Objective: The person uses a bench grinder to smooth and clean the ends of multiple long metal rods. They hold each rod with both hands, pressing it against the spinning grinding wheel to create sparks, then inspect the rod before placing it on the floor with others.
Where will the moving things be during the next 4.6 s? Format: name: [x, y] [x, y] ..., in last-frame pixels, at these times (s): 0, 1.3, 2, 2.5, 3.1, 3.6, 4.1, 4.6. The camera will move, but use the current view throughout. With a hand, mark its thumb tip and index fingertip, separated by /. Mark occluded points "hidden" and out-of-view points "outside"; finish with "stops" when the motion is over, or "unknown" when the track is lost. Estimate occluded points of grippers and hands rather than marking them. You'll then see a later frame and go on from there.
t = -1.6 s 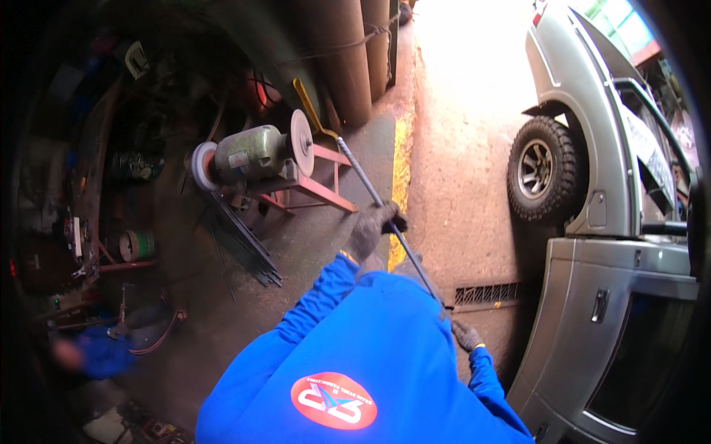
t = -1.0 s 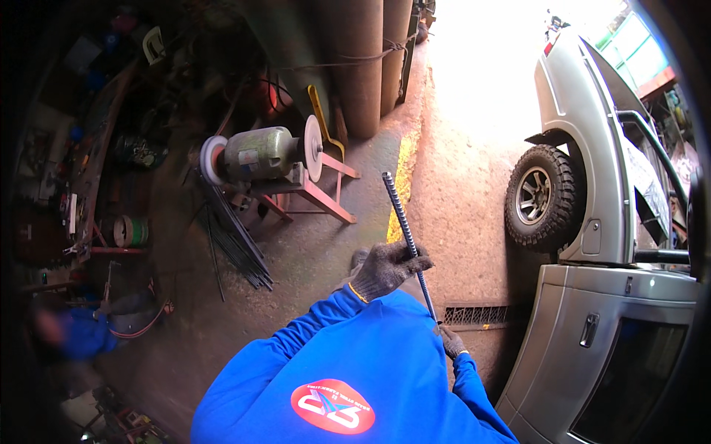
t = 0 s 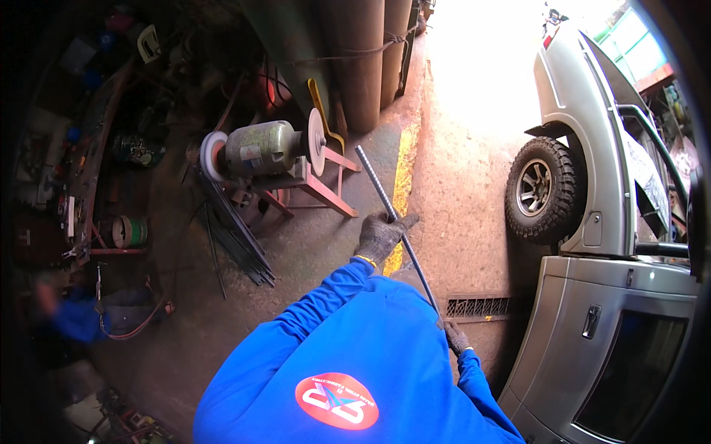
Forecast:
long ribbed steel rod: [404, 241] [389, 266] [384, 260] stops
left hand: [415, 224]/[400, 234] [357, 196]/[360, 204] [356, 198]/[357, 203] stops
right hand: [445, 327]/[442, 325] [436, 336]/[425, 347] [431, 336]/[425, 345] [431, 338]/[422, 346] [430, 338]/[423, 343] [428, 339]/[426, 341] [426, 341]/[430, 339] [427, 338]/[432, 339]

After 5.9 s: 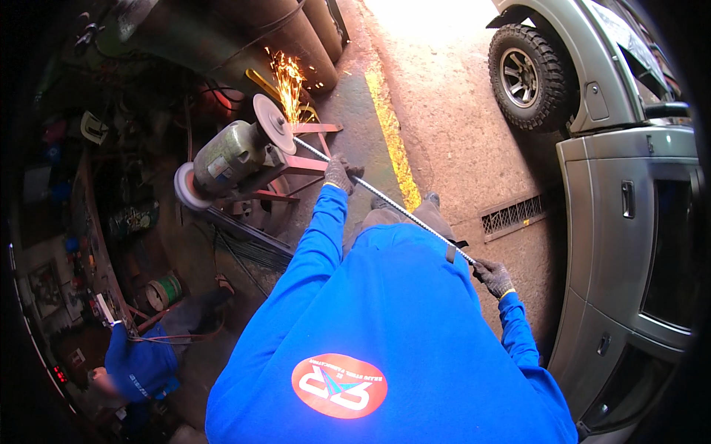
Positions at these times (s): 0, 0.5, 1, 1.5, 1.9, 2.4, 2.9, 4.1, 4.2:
long ribbed steel rod: [398, 208] [400, 210] [401, 208] [404, 210] [411, 185] [446, 175] [432, 174] [415, 134] [415, 136]
left hand: [341, 154]/[340, 163] [340, 156]/[342, 164] [341, 154]/[341, 164] [341, 155]/[341, 165] [387, 143]/[396, 153] [462, 170]/[459, 167] [419, 151]/[416, 159] [336, 134]/[348, 150] [337, 137]/[350, 151]
right hand: [475, 266]/[473, 264] [477, 268]/[475, 264] [475, 270]/[478, 264] [477, 268]/[482, 264] [474, 270]/[476, 264] [483, 248]/[485, 246] [501, 224]/[501, 215] [504, 124]/[505, 121] [504, 123]/[504, 119]

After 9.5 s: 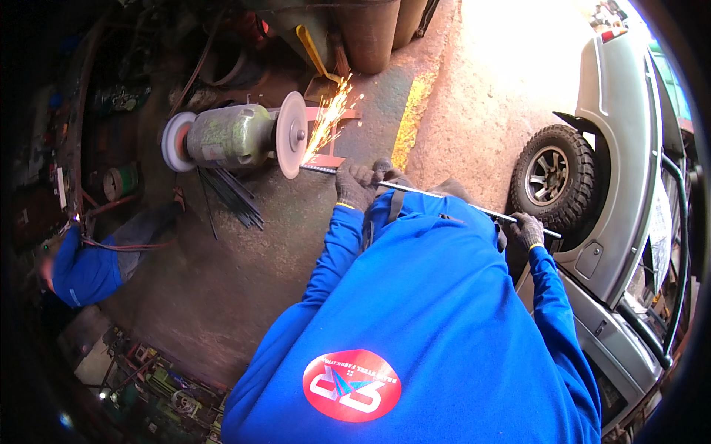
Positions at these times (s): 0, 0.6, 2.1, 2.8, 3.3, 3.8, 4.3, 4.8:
long ribbed steel rod: [433, 195] [435, 195] [407, 259] [371, 273] [381, 253] [466, 259] [384, 264] [379, 254]
left hand: [349, 159]/[349, 179] [349, 159]/[350, 177] [412, 244]/[411, 245] [354, 195]/[355, 203] [366, 181]/[363, 189] [463, 196]/[463, 199] [366, 195]/[366, 198] [358, 185]/[355, 188]
right hand: [509, 223]/[512, 220] [508, 226]/[512, 221] [412, 325]/[415, 317] [398, 342]/[394, 335] [409, 326]/[404, 321] [466, 333]/[465, 325] [407, 330]/[404, 324] [410, 326]/[405, 321]

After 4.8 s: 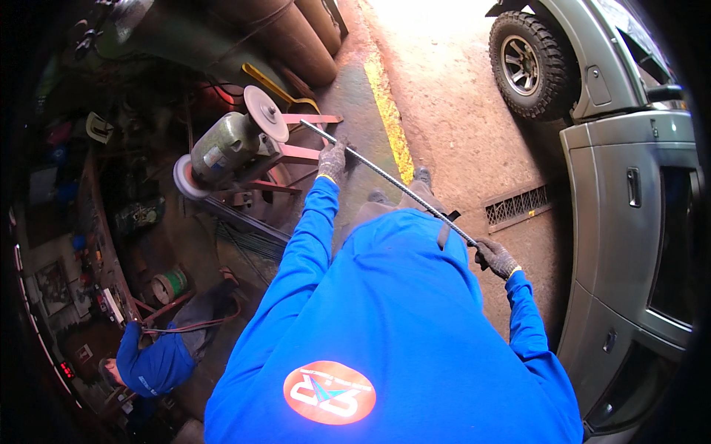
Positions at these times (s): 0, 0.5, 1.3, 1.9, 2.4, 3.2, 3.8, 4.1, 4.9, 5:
long ribbed steel rod: [400, 185] [392, 191] [398, 202] [397, 204] [401, 203] [402, 189] [490, 167] [496, 154] [575, 146] [595, 130]
left hand: [345, 137]/[346, 144] [332, 143]/[336, 149] [326, 145]/[330, 153] [320, 142]/[322, 154] [323, 144]/[323, 158] [352, 135]/[356, 146] [521, 156]/[517, 161] [533, 146]/[524, 148] [465, 119]/[455, 118] [494, 137]/[484, 121]
right hand: [478, 245]/[472, 247] [472, 246]/[467, 250] [462, 256]/[464, 247] [465, 253]/[469, 246] [462, 250]/[469, 242] [470, 258]/[475, 253] [478, 233]/[479, 229] [484, 229]/[485, 226] [622, 149]/[625, 143] [618, 129]/[618, 114]

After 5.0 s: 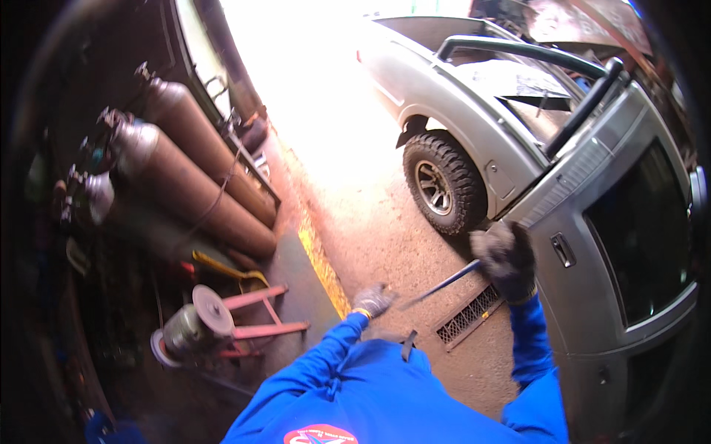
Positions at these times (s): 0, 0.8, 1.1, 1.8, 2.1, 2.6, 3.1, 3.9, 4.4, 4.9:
long ribbed steel rod: [458, 275] [386, 253] [367, 271] [342, 323] [329, 348] [319, 353] [316, 350] [319, 350] stops
left hand: [393, 297]/[384, 284] [427, 292]/[428, 292] [411, 297]/[409, 301] [311, 297]/[320, 300] [272, 317]/[286, 320] [267, 323]/[275, 325] [267, 324]/[273, 326] [258, 322]/[267, 325] stops
right hand: [487, 255]/[481, 244] [443, 293]/[433, 298] [426, 329]/[420, 343] [419, 358]/[415, 373] [413, 372]/[410, 378] [397, 381]/[403, 388] [391, 367]/[403, 379] [388, 370]/[392, 369] [384, 373]/[386, 367] [384, 375]/[386, 366]

